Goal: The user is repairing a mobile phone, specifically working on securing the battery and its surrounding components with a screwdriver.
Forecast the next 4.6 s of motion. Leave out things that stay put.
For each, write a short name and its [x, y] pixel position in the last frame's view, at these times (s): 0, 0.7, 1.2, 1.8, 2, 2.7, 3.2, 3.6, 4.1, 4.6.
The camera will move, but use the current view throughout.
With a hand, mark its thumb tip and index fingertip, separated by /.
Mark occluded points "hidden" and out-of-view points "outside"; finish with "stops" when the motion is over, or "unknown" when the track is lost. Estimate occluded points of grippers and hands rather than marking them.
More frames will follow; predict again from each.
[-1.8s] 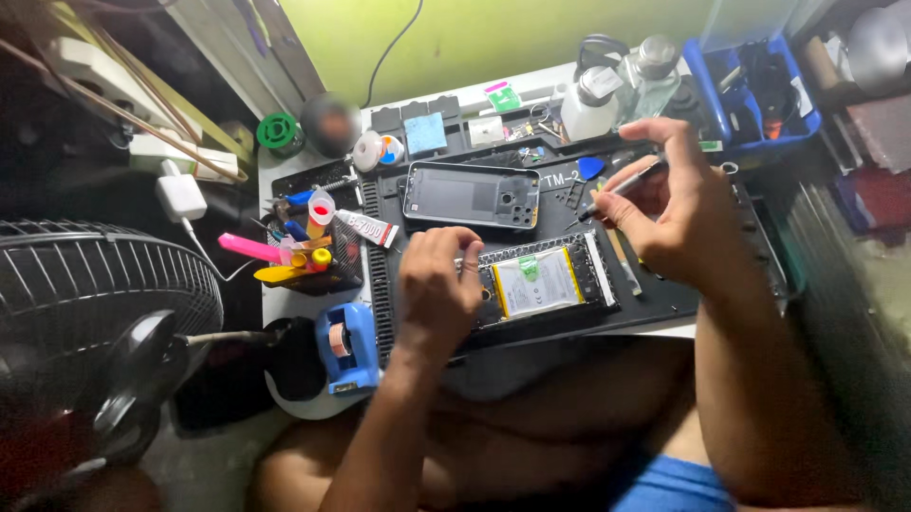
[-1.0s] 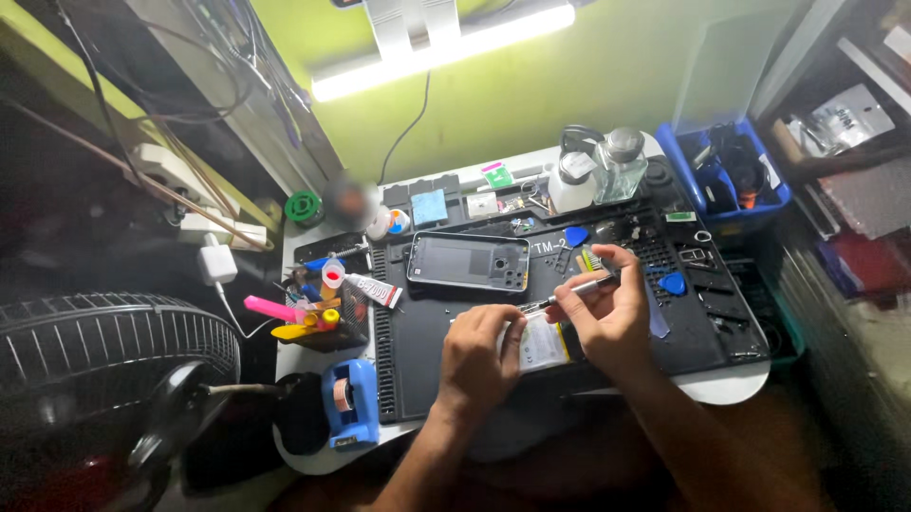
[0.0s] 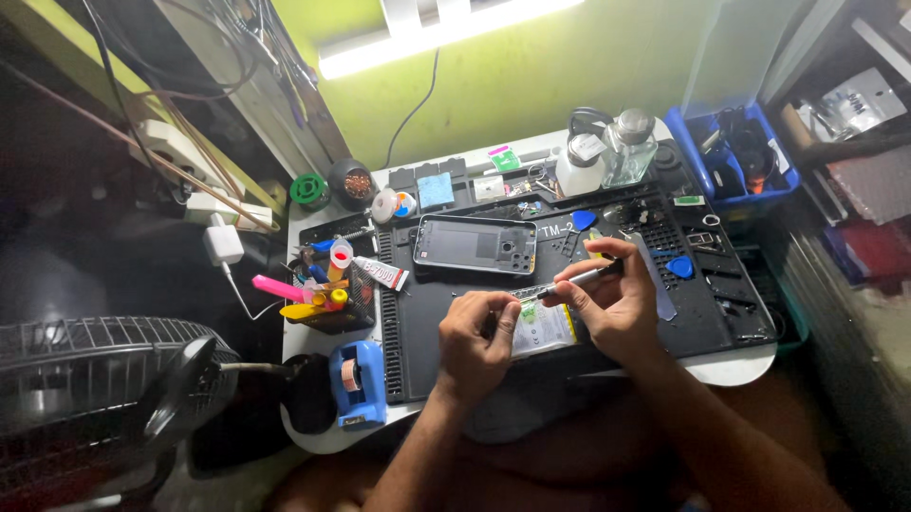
precision screwdriver: [575, 280] [575, 284] [574, 291] [574, 290] [577, 283] [608, 266] [616, 285] [605, 300] [597, 306] [587, 307]
left hand: [520, 311]/[520, 314] [514, 310]/[516, 316] [513, 308]/[514, 318] [528, 316]/[526, 315] [523, 332]/[518, 311] [538, 368]/[519, 306] [537, 361]/[513, 304] [538, 361]/[514, 304] [538, 361]/[514, 303] [535, 365]/[512, 294]
right hand: [559, 283]/[588, 241] [553, 292]/[584, 253] [549, 301]/[585, 258] [549, 301]/[586, 237] [556, 290]/[606, 228] [590, 265]/[670, 208] [584, 297]/[594, 249] [584, 312]/[584, 272] [582, 319]/[579, 291] [575, 321]/[573, 299]

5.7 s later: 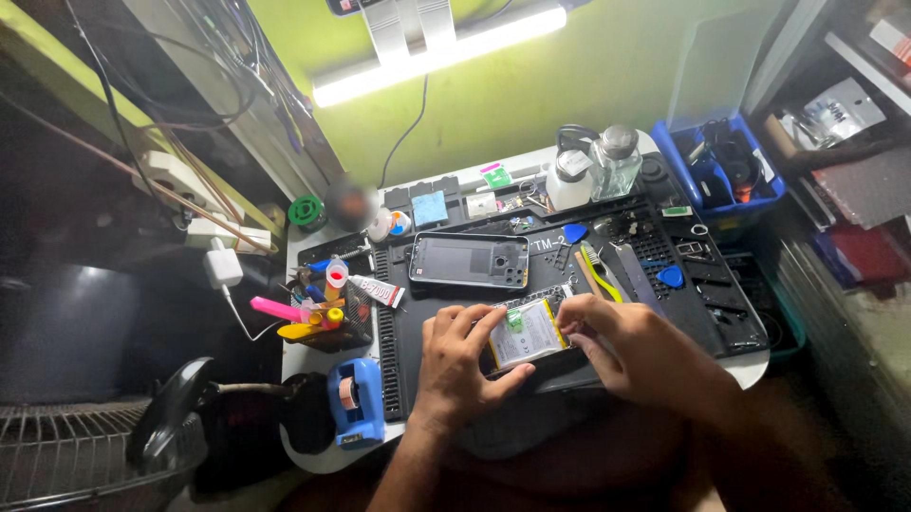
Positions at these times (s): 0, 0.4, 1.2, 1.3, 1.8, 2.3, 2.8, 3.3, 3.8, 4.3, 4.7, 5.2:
precision screwdriver: [578, 326] [584, 323] [586, 323] [587, 321] [586, 316] [571, 294] [570, 295] [568, 293] [569, 297] [567, 296] [570, 294] [575, 291]
left hand: [530, 382]/[510, 325] [530, 381]/[509, 326] [530, 380]/[509, 324] [531, 379]/[510, 325] [531, 381]/[510, 324] [445, 330]/[447, 310] [443, 341]/[437, 329] [432, 338]/[447, 314] [441, 331]/[443, 314] [450, 321]/[451, 322] [439, 306]/[439, 314] [438, 304]/[436, 321]
right hand: [584, 346]/[569, 323] [575, 335]/[577, 323] [582, 337]/[579, 327] [579, 333]/[582, 318] [582, 336]/[570, 300] [556, 286]/[579, 238] stops

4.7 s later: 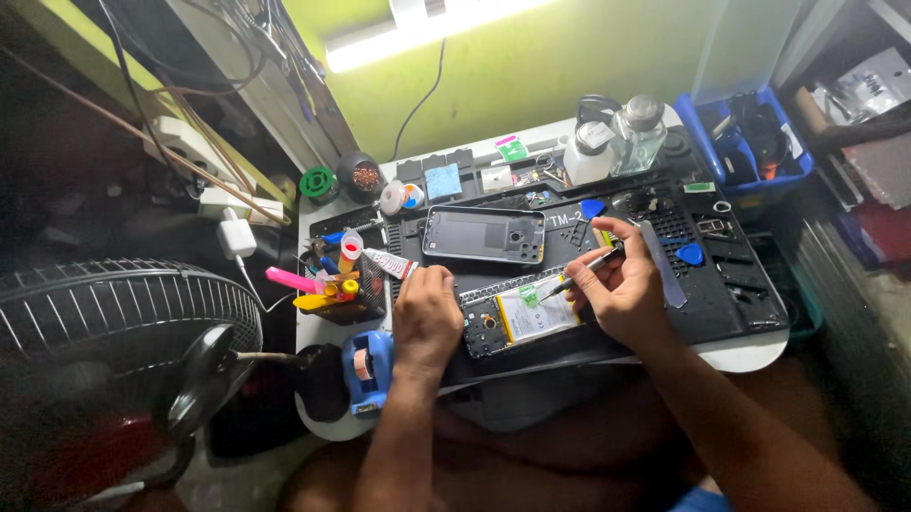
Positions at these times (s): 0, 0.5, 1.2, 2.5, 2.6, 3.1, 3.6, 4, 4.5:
precision screwdriver: [585, 270] [590, 266] [589, 280] [579, 292] [577, 295] [636, 254] [630, 254] [618, 254] [609, 258]
left hand: [451, 281]/[450, 289] [449, 279]/[447, 296] [528, 308]/[521, 307] [524, 318]/[521, 318] [526, 319]/[522, 319] [560, 352]/[542, 308] [553, 351]/[546, 313] stops
right hand: [572, 261]/[595, 219] [574, 260]/[600, 219] [569, 285]/[613, 233] [554, 296]/[583, 247] [552, 301]/[584, 245] [601, 254]/[654, 203] [598, 254]/[642, 206] [587, 257]/[625, 210] [579, 267]/[604, 217]

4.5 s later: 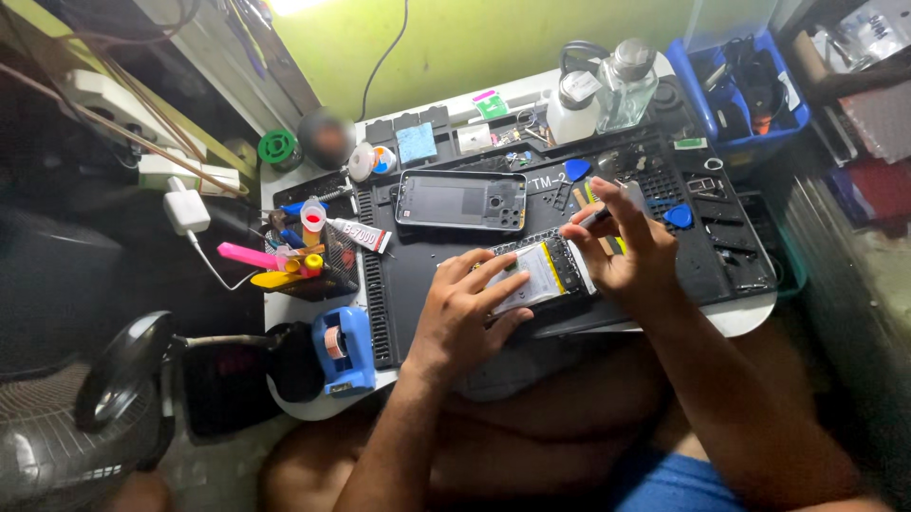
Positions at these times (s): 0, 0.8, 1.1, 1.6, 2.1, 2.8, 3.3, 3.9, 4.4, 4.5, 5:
precision screwdriver: [594, 219] [568, 221] [568, 214] [574, 215] [573, 213] [573, 216] [569, 215] [597, 203] [586, 228] stops
left hand: [529, 315]/[530, 277] [439, 266]/[439, 265] [436, 258]/[432, 260] [438, 260]/[437, 261] [441, 268]/[438, 267] [438, 270]/[441, 267] [436, 263]/[432, 264] [434, 266]/[432, 264] [432, 268]/[438, 265] [432, 268]/[437, 262] [426, 261]/[442, 253]
right hand: [562, 229]/[589, 174] [557, 230]/[552, 215] [568, 227]/[551, 208] [568, 229]/[561, 206] [573, 228]/[564, 210] [559, 224]/[559, 205] [568, 230]/[560, 201] [568, 203]/[586, 178] [570, 215]/[588, 194] stops

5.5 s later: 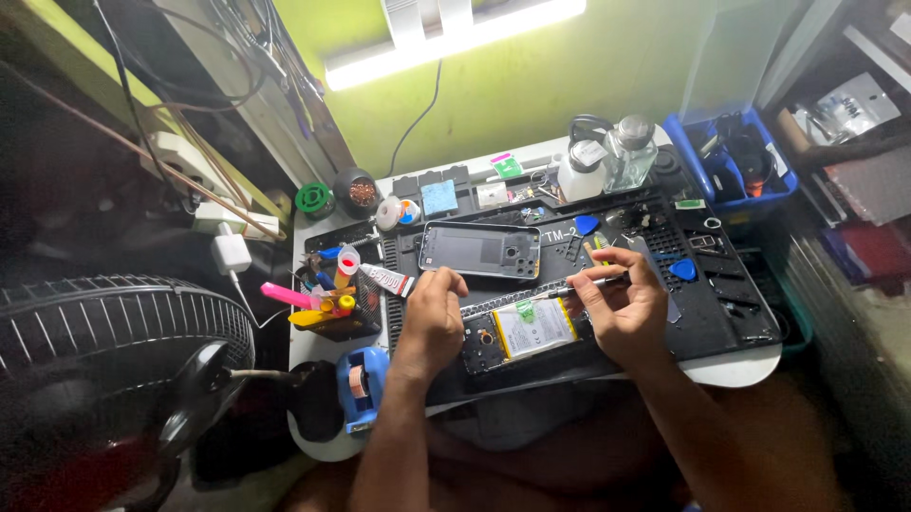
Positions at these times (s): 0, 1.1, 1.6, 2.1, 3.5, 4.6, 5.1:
precision screwdriver: [587, 284] [554, 307] [554, 304] [554, 308] [555, 306] [616, 273] [618, 273]
left hand: [446, 293]/[465, 301] [505, 314]/[506, 307] [487, 304]/[493, 300] [489, 305]/[492, 299] [494, 312]/[492, 301] [543, 350]/[526, 299] [544, 364]/[528, 304]
right hand: [578, 272]/[594, 252] [549, 315]/[553, 299] [546, 311]/[554, 295] [550, 323]/[552, 304] [546, 316]/[552, 297] [593, 280]/[643, 219] [590, 282]/[616, 225]

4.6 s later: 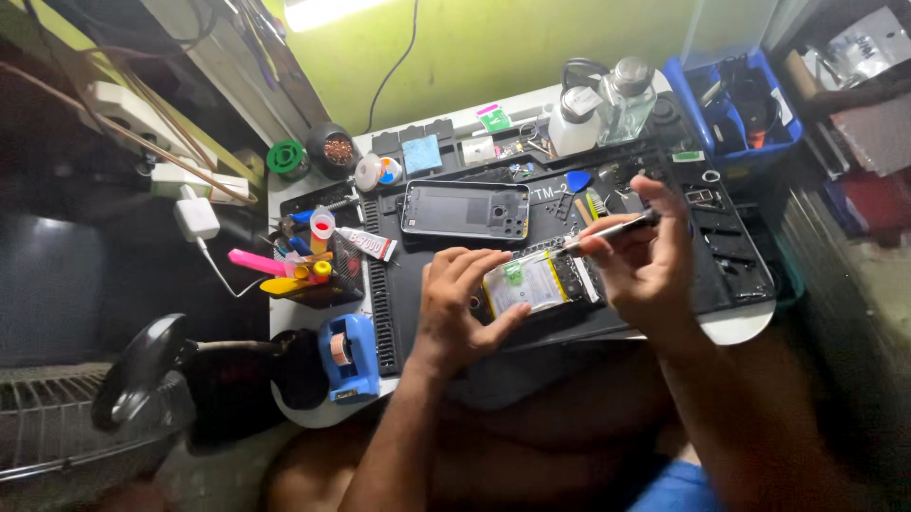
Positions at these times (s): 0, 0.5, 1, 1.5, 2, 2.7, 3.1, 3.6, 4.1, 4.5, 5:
left hand: [531, 315]/[513, 263] [532, 329]/[515, 268] [534, 331]/[514, 272] [534, 331]/[514, 273] [533, 329]/[513, 273] [537, 330]/[507, 248] [400, 272]/[378, 244] [532, 328]/[533, 283] [531, 331]/[532, 291] stops
right hand: [583, 241]/[638, 174] [580, 244]/[609, 181] [572, 249]/[588, 193] [574, 249]/[593, 197] [568, 245]/[579, 200] [572, 251]/[582, 204] [590, 234]/[620, 183] [597, 233]/[618, 199] [594, 240]/[604, 208] stops

